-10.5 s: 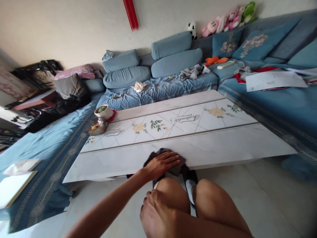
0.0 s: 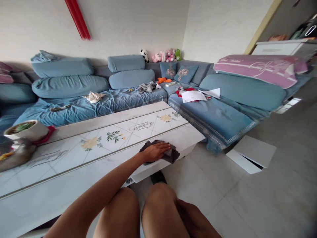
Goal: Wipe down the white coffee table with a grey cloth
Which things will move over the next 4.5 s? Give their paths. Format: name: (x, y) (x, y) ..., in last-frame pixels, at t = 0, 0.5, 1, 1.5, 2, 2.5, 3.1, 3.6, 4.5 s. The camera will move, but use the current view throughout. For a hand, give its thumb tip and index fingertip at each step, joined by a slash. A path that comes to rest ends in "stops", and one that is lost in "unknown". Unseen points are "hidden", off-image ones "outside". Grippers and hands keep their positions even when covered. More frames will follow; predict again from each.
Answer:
dark grey cloth: (160, 152) (129, 170) (157, 157) (133, 150) (153, 144) (144, 144) (77, 154) (153, 113) (150, 108)
left hand: (163, 155)/(171, 148) (130, 174)/(143, 167) (161, 163)/(174, 158) (136, 148)/(141, 139) (119, 148)/(122, 139) (65, 160)/(59, 156) (64, 162)/(60, 156) (64, 163)/(59, 157) (60, 164)/(55, 159)
right hand: (175, 200)/(172, 205) (173, 192)/(170, 198) (179, 176)/(180, 190) (171, 161)/(173, 175) (141, 144)/(150, 136) (139, 148)/(137, 141) (72, 158)/(72, 149) (145, 109)/(147, 109) (145, 106)/(148, 106)

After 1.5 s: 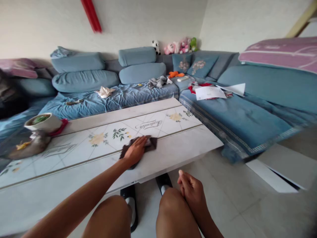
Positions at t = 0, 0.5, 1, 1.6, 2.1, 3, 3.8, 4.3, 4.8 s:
dark grey cloth: (139, 149) (160, 145) (150, 145) (86, 148) (162, 110) (160, 105) (188, 137) (117, 165) (193, 141)
left hand: (142, 148)/(148, 139) (124, 147)/(128, 137) (75, 153)/(71, 148) (74, 154)/(72, 148) (74, 156)/(71, 150) (71, 157)/(67, 151) (69, 155)/(69, 151) (95, 160)/(88, 154) (95, 160)/(87, 154)
right hand: (180, 170)/(181, 186) (147, 143)/(157, 136) (145, 148)/(144, 140) (81, 152)/(82, 142) (154, 106)/(156, 106) (154, 102)/(157, 102) (181, 133)/(181, 129) (110, 174)/(110, 160) (187, 136)/(187, 132)

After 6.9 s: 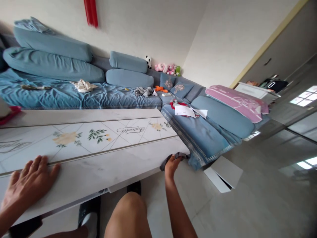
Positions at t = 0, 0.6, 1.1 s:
dark grey cloth: (173, 159) (184, 151) (127, 147)
right hand: (174, 156)/(182, 154) (184, 143)/(186, 142) (116, 156)/(115, 149)

